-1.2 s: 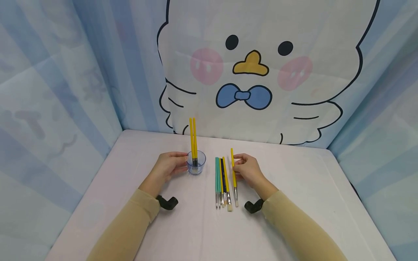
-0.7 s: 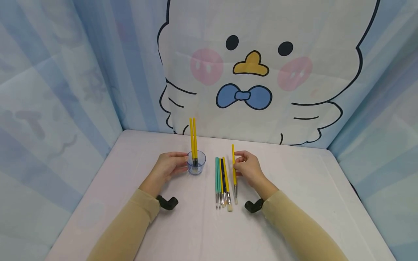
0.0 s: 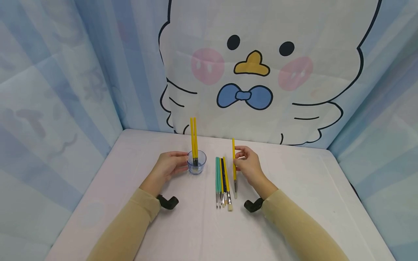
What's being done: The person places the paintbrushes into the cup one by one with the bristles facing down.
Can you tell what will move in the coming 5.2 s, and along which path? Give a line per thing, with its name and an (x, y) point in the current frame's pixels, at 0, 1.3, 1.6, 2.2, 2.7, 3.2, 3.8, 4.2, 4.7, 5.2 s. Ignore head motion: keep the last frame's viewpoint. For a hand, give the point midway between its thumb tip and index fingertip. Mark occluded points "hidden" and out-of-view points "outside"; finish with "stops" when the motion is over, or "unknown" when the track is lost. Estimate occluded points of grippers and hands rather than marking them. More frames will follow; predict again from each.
yellow paintbrush: (234, 169) (233, 161) (232, 160) (231, 157) (230, 156) (228, 152) (224, 147) (221, 144) (219, 140) (215, 138)
right hand: (234, 153) (235, 148) (234, 146) (235, 143) (234, 142) (233, 138) (229, 135) (227, 132) (225, 129) (221, 126)

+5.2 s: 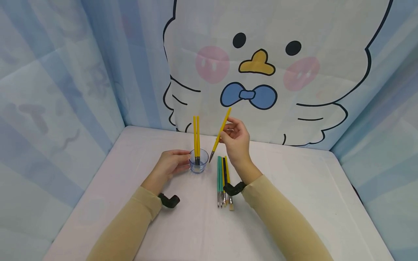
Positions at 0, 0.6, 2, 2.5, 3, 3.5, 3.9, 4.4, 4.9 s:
yellow paintbrush: (219, 137) (213, 135) (206, 140) (204, 142) (203, 143) (200, 143) stops
right hand: (225, 125) (218, 123) (209, 128) (207, 130) (205, 132) (202, 133) (200, 134) (202, 136) (207, 138)

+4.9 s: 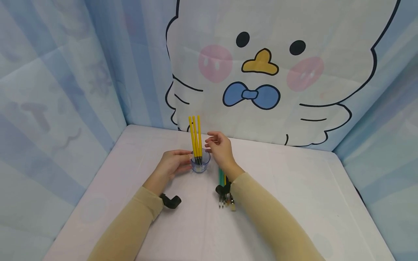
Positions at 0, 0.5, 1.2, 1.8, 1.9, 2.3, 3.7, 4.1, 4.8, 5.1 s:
right hand: (209, 137) (216, 138) (226, 141) (233, 148) (233, 149) (233, 155) (230, 171) stops

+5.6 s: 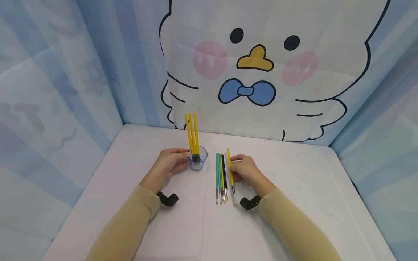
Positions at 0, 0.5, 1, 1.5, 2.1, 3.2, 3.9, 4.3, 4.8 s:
yellow flat paintbrush: (232, 178) (231, 173) (228, 163) (225, 152) (221, 134) (208, 129) (204, 137) (203, 139) (201, 140)
right hand: (231, 163) (230, 160) (229, 150) (227, 140) (224, 124) (212, 120) (207, 126) (206, 129) (203, 131)

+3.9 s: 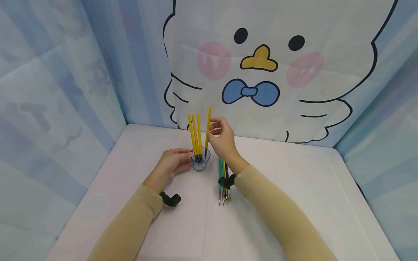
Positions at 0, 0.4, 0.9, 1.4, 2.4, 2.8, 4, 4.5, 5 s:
right hand: (210, 127) (209, 129) (206, 131) (204, 132) (206, 136) (211, 137) (231, 146) (233, 153) (232, 162)

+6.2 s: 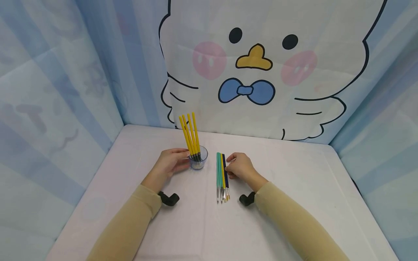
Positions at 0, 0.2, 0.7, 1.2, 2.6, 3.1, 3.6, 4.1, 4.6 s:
thin black paintbrush: (227, 178) (227, 178) (228, 177) (229, 178) (230, 173) (229, 164) (227, 151) (223, 141) (218, 137)
right hand: (227, 165) (228, 166) (228, 164) (229, 165) (229, 159) (229, 149) (229, 139) (228, 130) (225, 125)

